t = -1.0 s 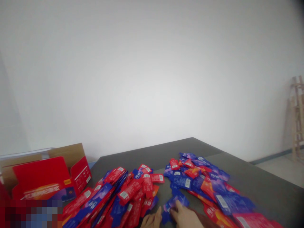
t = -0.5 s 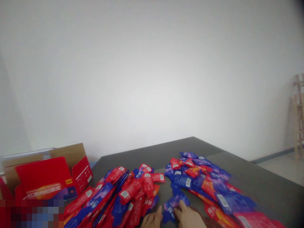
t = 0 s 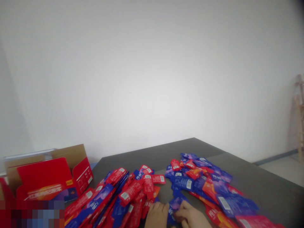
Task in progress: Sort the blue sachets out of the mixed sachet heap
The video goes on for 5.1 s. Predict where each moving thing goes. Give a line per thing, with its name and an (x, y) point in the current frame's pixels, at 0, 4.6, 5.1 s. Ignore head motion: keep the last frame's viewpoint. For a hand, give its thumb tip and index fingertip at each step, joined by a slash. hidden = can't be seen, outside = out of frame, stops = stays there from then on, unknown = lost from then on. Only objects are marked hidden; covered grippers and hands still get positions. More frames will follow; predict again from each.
blue sachet: (174, 207) (178, 208) (173, 220)
right hand: (187, 221)/(176, 221) (173, 216)/(167, 220) (189, 212)/(182, 213)

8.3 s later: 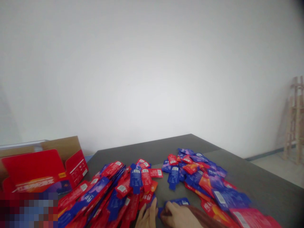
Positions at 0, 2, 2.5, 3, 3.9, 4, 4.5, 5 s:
blue sachet: (177, 204) hidden (168, 208) (173, 204) (172, 205) (173, 205) (175, 204) (176, 202)
left hand: (151, 221)/(155, 199) (153, 223)/(160, 205) unknown

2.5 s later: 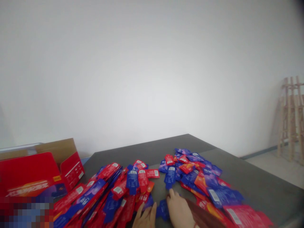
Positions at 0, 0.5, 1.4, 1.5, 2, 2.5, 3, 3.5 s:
blue sachet: (164, 208) (169, 204) (169, 206) (169, 205) (170, 204) (171, 203) (172, 211) (168, 216)
right hand: (175, 203)/(168, 203) (185, 207)/(174, 200) (180, 202)/(171, 199) (182, 197)/(175, 196) (184, 213)/(172, 207) (186, 207)/(180, 211) (183, 198)/(174, 198) (178, 216)/(167, 214)

